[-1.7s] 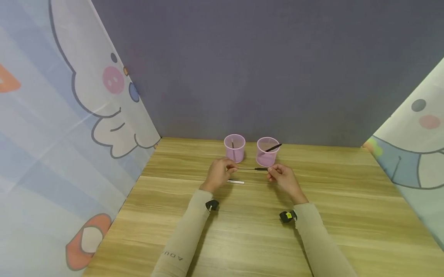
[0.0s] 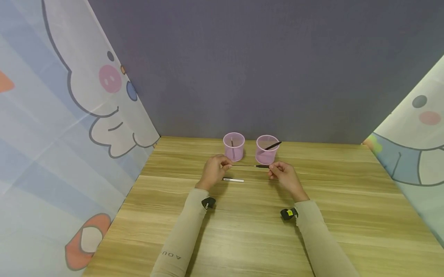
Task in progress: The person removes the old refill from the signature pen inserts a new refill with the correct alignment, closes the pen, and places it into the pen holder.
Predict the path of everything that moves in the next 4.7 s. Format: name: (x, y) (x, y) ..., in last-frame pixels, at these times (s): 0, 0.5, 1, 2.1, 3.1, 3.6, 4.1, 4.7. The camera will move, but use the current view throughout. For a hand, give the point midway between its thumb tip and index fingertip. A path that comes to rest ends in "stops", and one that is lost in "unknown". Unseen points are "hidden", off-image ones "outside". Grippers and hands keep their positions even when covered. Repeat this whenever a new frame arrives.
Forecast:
thin pen refill: (241, 165) (239, 165) (238, 166) (236, 171) stops
left hand: (231, 167) (229, 167) (227, 168) (224, 172) (223, 174) (224, 174) (223, 164) (228, 139)

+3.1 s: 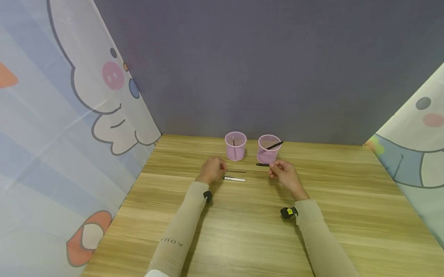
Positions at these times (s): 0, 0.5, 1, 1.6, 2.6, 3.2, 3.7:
left hand: (224, 173) (225, 174) (225, 163) (230, 139) stops

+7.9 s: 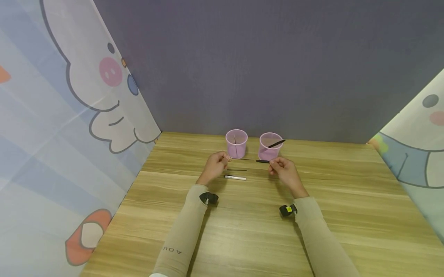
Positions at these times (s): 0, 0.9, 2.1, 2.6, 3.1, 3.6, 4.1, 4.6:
thin pen refill: (241, 159) (242, 160) (246, 161) (248, 161) (249, 161) stops
left hand: (228, 161) (229, 162) (233, 163) (235, 162) (237, 163) (238, 164) stops

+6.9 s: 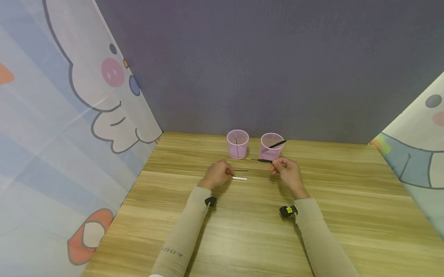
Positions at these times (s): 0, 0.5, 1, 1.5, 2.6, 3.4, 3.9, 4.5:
white pen barrel with black clip: (238, 178) (238, 177) (238, 178) (238, 177) (236, 166) (236, 163) stops
left hand: (232, 179) (231, 180) (232, 181) (233, 180) (230, 168) (230, 164) stops

